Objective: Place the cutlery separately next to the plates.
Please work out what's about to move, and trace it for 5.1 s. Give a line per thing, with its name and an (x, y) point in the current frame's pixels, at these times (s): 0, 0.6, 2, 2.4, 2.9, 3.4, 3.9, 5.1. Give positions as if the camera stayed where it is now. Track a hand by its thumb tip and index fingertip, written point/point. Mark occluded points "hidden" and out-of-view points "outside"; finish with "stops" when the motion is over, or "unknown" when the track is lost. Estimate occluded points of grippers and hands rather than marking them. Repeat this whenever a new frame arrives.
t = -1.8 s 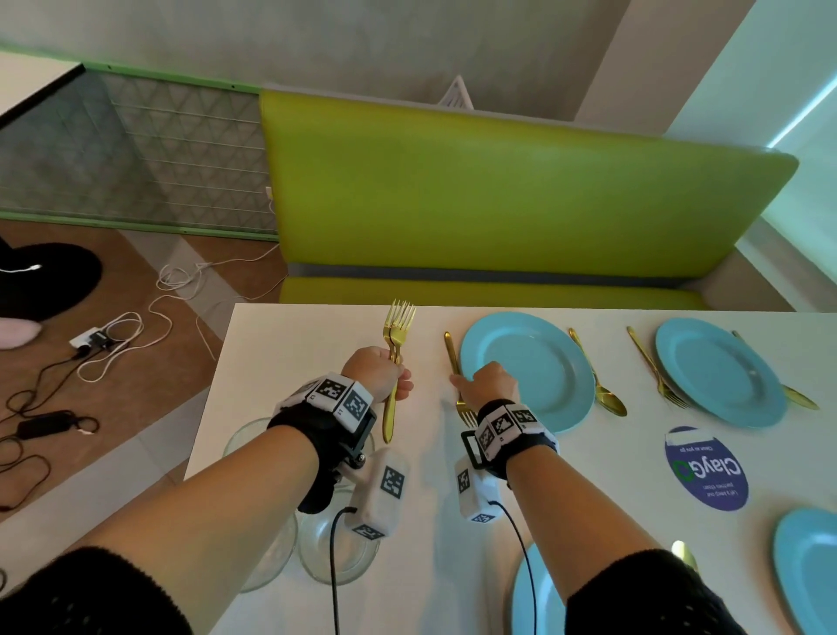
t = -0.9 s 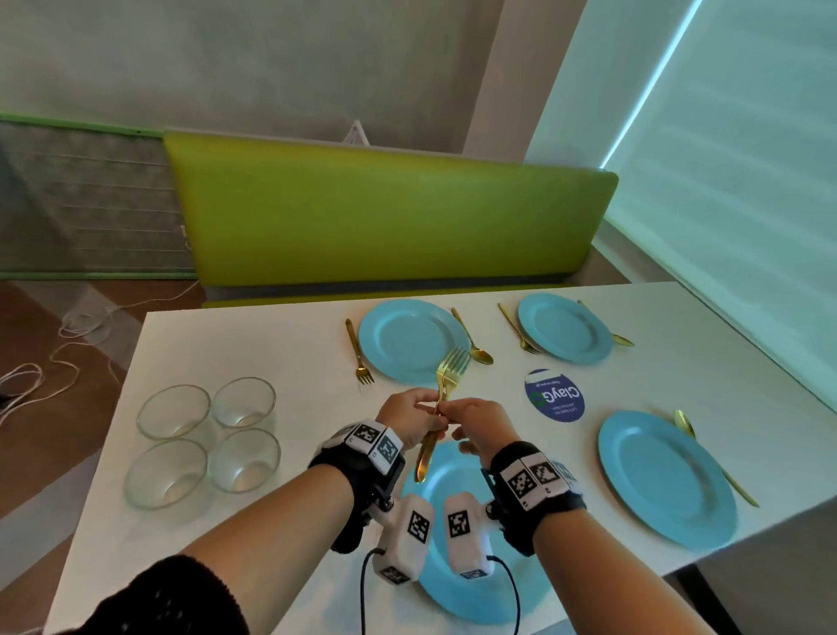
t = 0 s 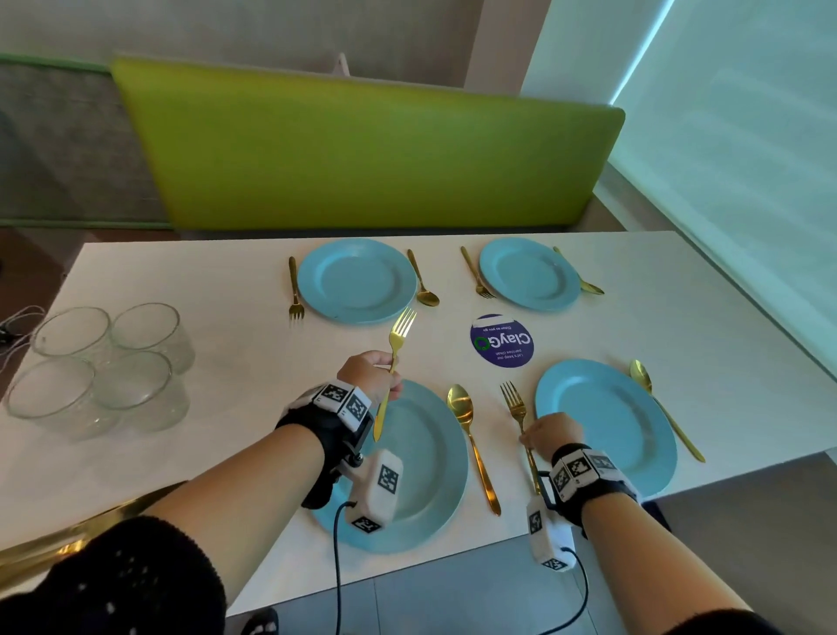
gold fork: (391, 371) (403, 375) (318, 456) (265, 489) (277, 474) (298, 474) (280, 443) (280, 443)
gold knife: (79, 537) (79, 537) (79, 537) (79, 537) (79, 537) (79, 537) (79, 537) (195, 480)
gold knife: (79, 537) (79, 537) (79, 537) (79, 537) (79, 537) (79, 537) (79, 537) (195, 480)
gold knife: (79, 537) (79, 537) (79, 537) (79, 537) (79, 537) (79, 537) (79, 537) (195, 480)
gold knife: (79, 537) (79, 537) (79, 537) (79, 537) (79, 537) (79, 537) (79, 537) (195, 480)
left hand: (394, 377)/(396, 364) (406, 382)/(408, 368) (287, 420)/(286, 433) (191, 444)/(187, 454) (167, 445)/(163, 456) (152, 452)/(160, 460) (46, 565)/(71, 503) (63, 534)/(92, 513)
right hand: (526, 424)/(534, 430) (529, 433)/(553, 433) (313, 463)/(317, 468) (253, 499)/(269, 492) (269, 488)/(299, 483) (291, 488)/(334, 476) (232, 501)/(277, 486) (196, 542)/(229, 527)

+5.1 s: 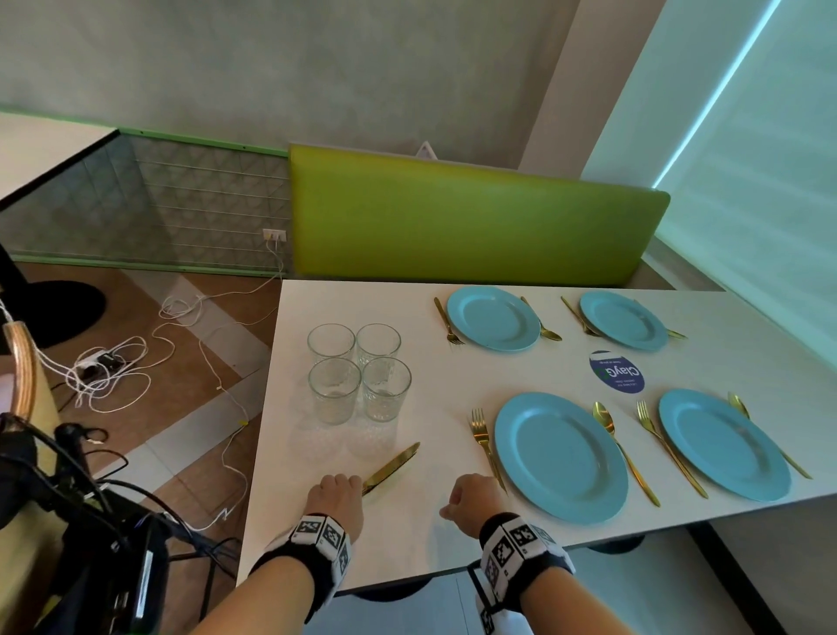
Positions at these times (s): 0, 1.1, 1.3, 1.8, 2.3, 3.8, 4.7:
gold knife: (379, 475) (442, 455) (455, 452) (472, 457) (469, 451) (478, 456) (473, 411)
gold knife: (379, 475) (447, 452) (452, 445) (442, 411) (441, 405) (437, 414) (472, 409)
gold knife: (379, 475) (447, 452) (452, 445) (442, 411) (441, 405) (437, 414) (461, 400)
gold knife: (379, 475) (447, 452) (452, 445) (442, 411) (441, 405) (437, 414) (458, 399)
left hand: (346, 491)/(350, 481) (442, 468)/(440, 469) (452, 464)/(451, 466) (433, 431)/(436, 434) (435, 421)/(439, 427) (436, 427)/(437, 434) (471, 433)/(468, 426)
right hand: (444, 504)/(457, 498) (441, 463)/(444, 472) (450, 458)/(451, 466) (466, 462)/(474, 469) (473, 458)/(474, 464) (491, 467)/(486, 470) (490, 434)/(497, 452)

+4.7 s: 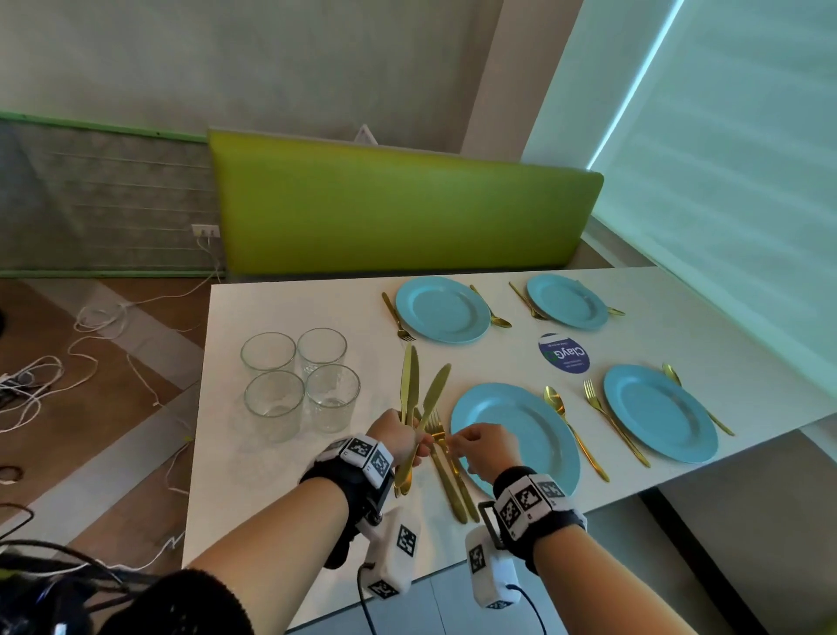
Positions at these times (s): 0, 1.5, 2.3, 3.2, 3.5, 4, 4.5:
gold knife: (421, 422) (582, 426) (581, 426) (583, 423) (581, 418) (578, 409) (578, 409)
gold knife: (408, 412) (538, 353) (546, 360) (549, 363) (558, 367) (533, 370) (533, 339)
gold knife: (405, 412) (533, 356) (540, 362) (544, 366) (534, 364) (522, 351) (475, 326)
left hand: (425, 438)/(422, 431) (532, 364)/(538, 366) (540, 373)/(548, 374) (543, 376)/(549, 377) (544, 381)/(541, 374) (528, 376)/(534, 380) (476, 330)/(483, 334)
right hand: (445, 435)/(453, 453) (595, 423)/(598, 423) (605, 420)/(604, 421) (603, 418)/(606, 418) (566, 379)/(557, 372) (531, 372)/(520, 372) (537, 339)/(533, 341)

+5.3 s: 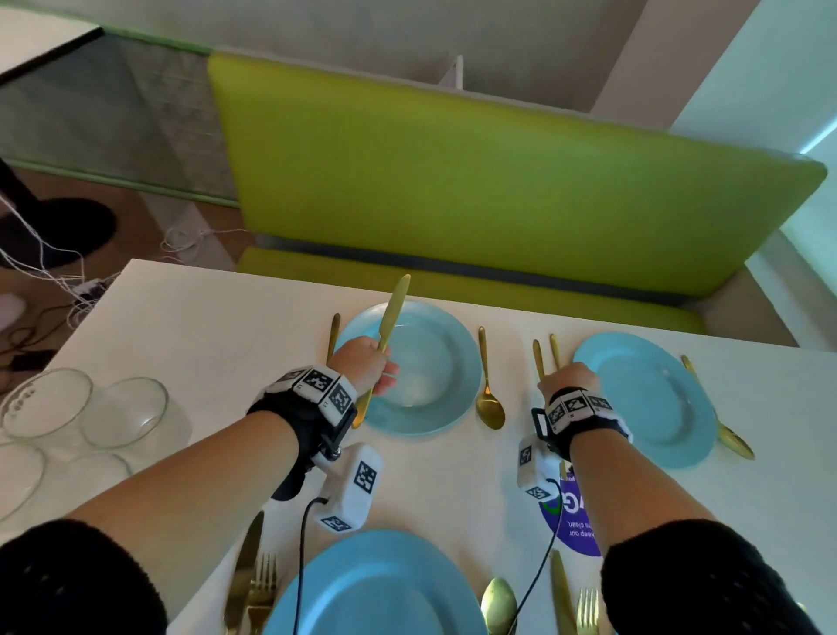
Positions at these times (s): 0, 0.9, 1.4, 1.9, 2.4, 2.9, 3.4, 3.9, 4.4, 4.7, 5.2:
gold knife: (541, 373) (545, 362) (548, 395) stops
gold knife: (382, 347) (395, 341) (395, 355) (346, 420) (183, 496) (276, 393) (300, 357) (307, 342) (299, 346) (282, 376) (303, 340)
left hand: (379, 353)/(390, 354) (387, 349)/(401, 347) (386, 370)/(399, 370) (325, 439)/(334, 402) (161, 480)/(187, 445) (129, 341)/(116, 343) (176, 300)/(174, 300) (195, 292)/(192, 291) (174, 297)/(172, 297) (136, 305)/(128, 305) (139, 295)/(133, 296)
right hand: (549, 385)/(552, 395) (561, 372)/(558, 378) (506, 354)/(518, 350) (343, 455)/(335, 450) (205, 501)/(203, 498) (281, 398)/(302, 396) (309, 363)/(318, 369) (315, 355)/(319, 360) (321, 357)/(321, 364) (309, 368)/(313, 375) (303, 348)/(322, 345)

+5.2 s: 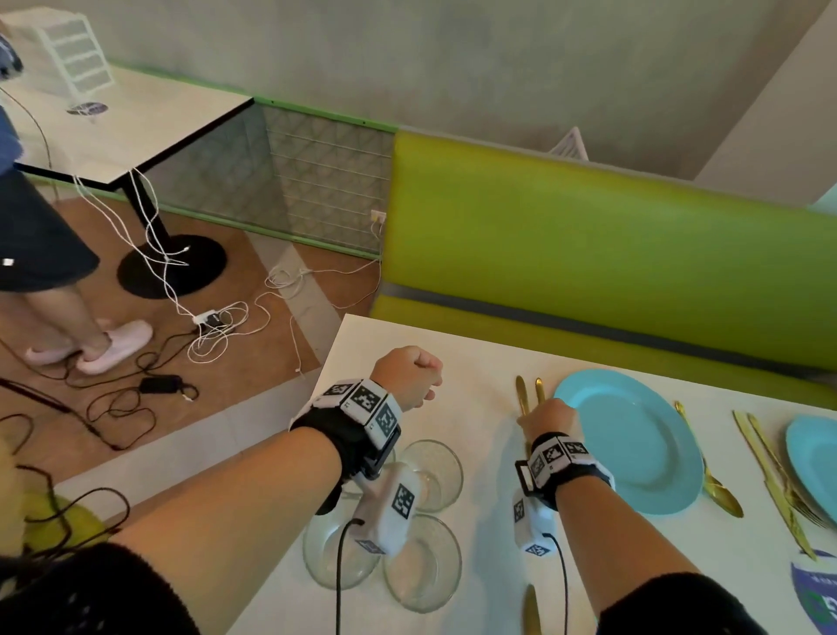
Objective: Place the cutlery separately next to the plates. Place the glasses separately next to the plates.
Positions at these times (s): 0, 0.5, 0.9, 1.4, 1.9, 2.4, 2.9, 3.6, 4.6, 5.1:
gold knife: (524, 406) (527, 407) (529, 407) (528, 408) (535, 441) stops
clear drinking glass: (340, 545) (340, 545) (340, 545) (340, 545) (340, 545) (340, 545) (342, 549) (622, 574) outside outside
clear drinking glass: (422, 562) (422, 562) (422, 562) (422, 562) (422, 562) (422, 562) (422, 561) (787, 611) outside outside
left hand: (436, 364)/(444, 367) (435, 365)/(444, 365) (434, 368)/(443, 367) (424, 381)/(433, 380) (456, 568)/(449, 586) (352, 610)/(293, 536) (363, 590)/(334, 503) (636, 632)/(588, 517) outside outside
right hand: (528, 414)/(536, 411) (544, 420)/(543, 427) (539, 423)/(540, 429) (539, 421)/(542, 428) (487, 581)/(503, 550) (412, 613)/(468, 535) (392, 602)/(440, 539) outside/(795, 611) outside outside

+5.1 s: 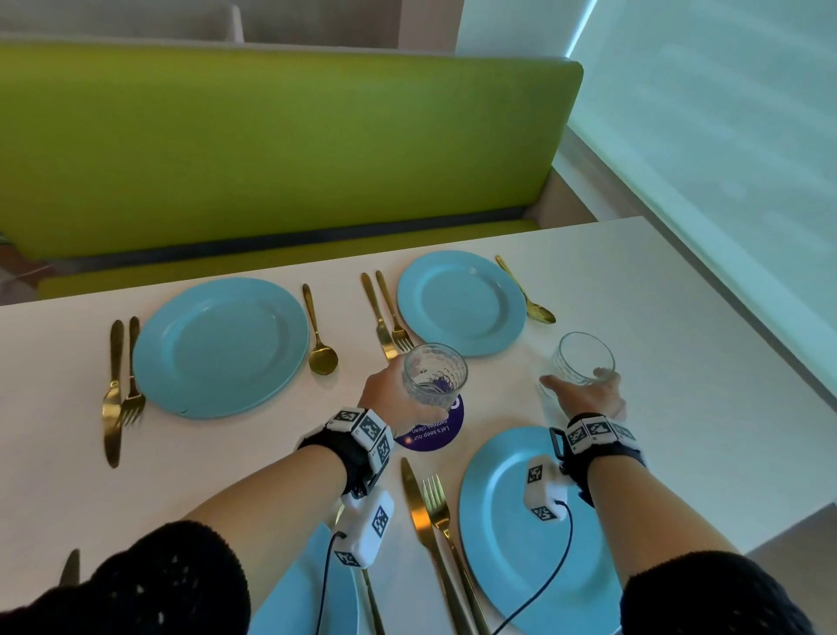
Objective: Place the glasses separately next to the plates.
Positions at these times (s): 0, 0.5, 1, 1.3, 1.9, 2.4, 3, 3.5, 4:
clear drinking glass: outside outside outside outside outside outside (30, 454) (174, 442) (189, 441)
clear drinking glass: outside outside outside outside outside outside (142, 445) (333, 425) (348, 420)
left hand: (450, 415)/(420, 361) (448, 422)/(421, 362) (377, 450)/(339, 378) (129, 539)/(132, 493) outside outside outside (147, 505)/(132, 433) (170, 498)/(151, 432)
right hand: (546, 375)/(595, 373) (546, 379)/(604, 377) (544, 421)/(599, 403) (329, 445)/(361, 415) outside outside (114, 475)/(198, 427) (302, 449)/(374, 425) (311, 448)/(387, 419)

